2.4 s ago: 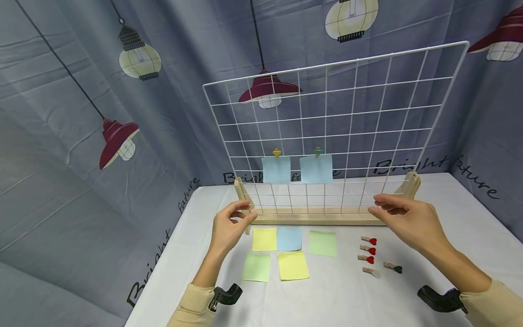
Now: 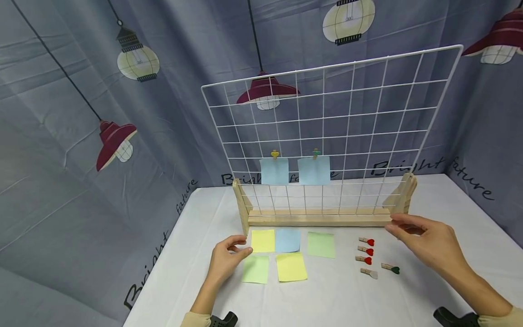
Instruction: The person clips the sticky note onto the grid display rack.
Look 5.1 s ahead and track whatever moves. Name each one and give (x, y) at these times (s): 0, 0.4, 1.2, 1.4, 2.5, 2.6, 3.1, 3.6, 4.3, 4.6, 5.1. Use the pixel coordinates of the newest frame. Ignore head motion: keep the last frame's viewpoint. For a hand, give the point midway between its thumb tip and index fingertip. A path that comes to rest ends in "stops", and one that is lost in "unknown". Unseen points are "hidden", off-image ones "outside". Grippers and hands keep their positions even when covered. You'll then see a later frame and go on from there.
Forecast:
light green sticky note: (255, 269) (255, 269) (255, 269) (255, 269) (255, 268) (255, 267) (253, 259) (252, 252) (255, 238) (256, 235) (257, 233)
left hand: (256, 244) (257, 249) (257, 259) (257, 261) (255, 259) (254, 258) (251, 250) (250, 245) (252, 230) (253, 227) (254, 224)
right hand: (396, 221) (395, 221) (394, 223) (394, 225) (394, 225) (394, 225) (394, 225) (394, 226) (394, 228) (394, 231) (397, 235)

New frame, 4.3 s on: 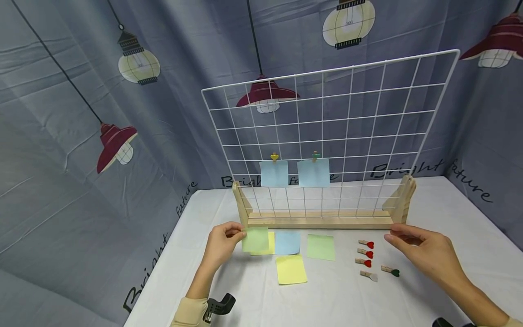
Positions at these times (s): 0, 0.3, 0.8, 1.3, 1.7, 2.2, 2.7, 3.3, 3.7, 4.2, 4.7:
right hand: (393, 230) (393, 233) (396, 237) (396, 243) (398, 254) (399, 257) (400, 261) (399, 269) (400, 271) (399, 273) (402, 267)

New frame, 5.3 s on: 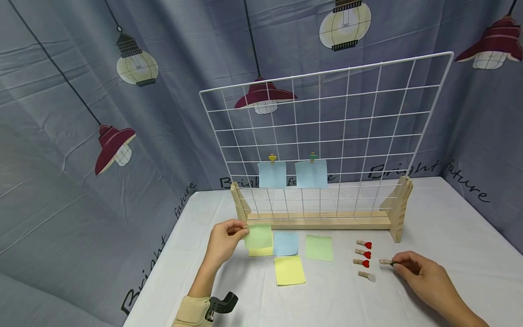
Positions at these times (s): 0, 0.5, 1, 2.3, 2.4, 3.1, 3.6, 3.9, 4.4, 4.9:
light green sticky note: (258, 236) (260, 236) (261, 235) (272, 233) (274, 233) (289, 229) (303, 226) (310, 225) (317, 225) (322, 222)
wooden clip with dark green heart: (388, 262) (391, 258) (391, 256) (392, 237) (391, 236) (382, 228) (379, 223) (378, 220) (377, 218) (376, 215)
left hand: (255, 229) (257, 228) (258, 228) (269, 225) (271, 225) (286, 221) (298, 216) (305, 215) (311, 214) (317, 212)
right hand: (401, 263) (402, 257) (401, 253) (397, 236) (397, 234) (392, 226) (388, 219) (388, 218) (387, 215) (386, 212)

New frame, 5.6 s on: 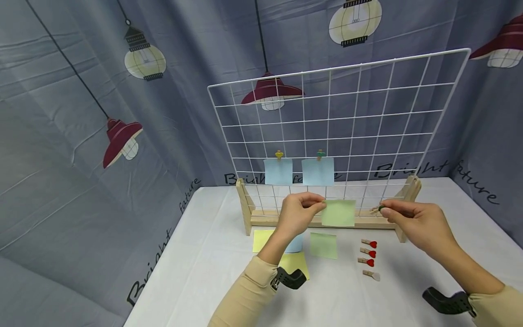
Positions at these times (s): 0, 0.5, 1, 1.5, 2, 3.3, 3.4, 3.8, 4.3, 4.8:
light green sticky note: (338, 213) (344, 208) (350, 201) (354, 193) (358, 185) (360, 171) stops
wooden clip with dark green heart: (378, 208) (377, 202) (376, 195) (376, 185) (376, 171) (371, 153) (370, 154) (366, 154) stops
left hand: (333, 203) (339, 199) (345, 190) (349, 183) (353, 175) (354, 160) (354, 160) (354, 159) (354, 159) (349, 164)
right hand: (389, 206) (387, 201) (387, 193) (389, 183) (390, 169) (384, 150) (382, 150) (378, 152) (376, 150) (381, 151)

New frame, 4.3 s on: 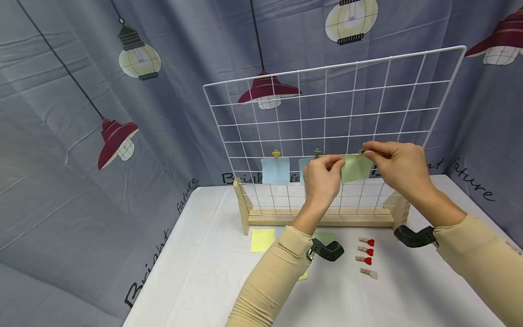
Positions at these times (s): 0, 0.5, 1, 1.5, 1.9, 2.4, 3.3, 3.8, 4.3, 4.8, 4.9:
left hand: (351, 158) (346, 163) (343, 172) (341, 174) (337, 179) (329, 187) (308, 197) (294, 203) (278, 210) (262, 215) (260, 217)
right hand: (373, 148) (378, 150) (380, 163) (381, 172) (383, 179) (386, 189) (385, 205) (386, 212) (388, 218) (388, 222) (388, 223)

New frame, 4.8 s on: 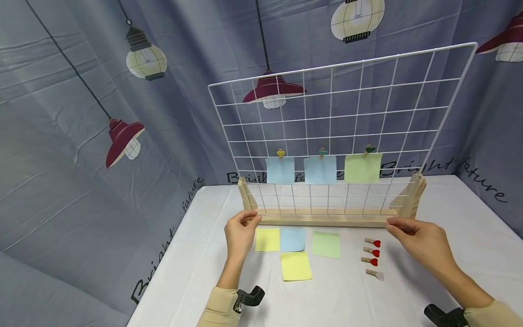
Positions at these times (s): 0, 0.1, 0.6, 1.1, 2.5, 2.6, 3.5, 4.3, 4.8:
left hand: (266, 215) (264, 216) (260, 224) (262, 227) (268, 231) (268, 233) (265, 235) (258, 231) (254, 231)
right hand: (394, 223) (395, 224) (395, 227) (395, 227) (396, 232) (396, 232) (396, 236) stops

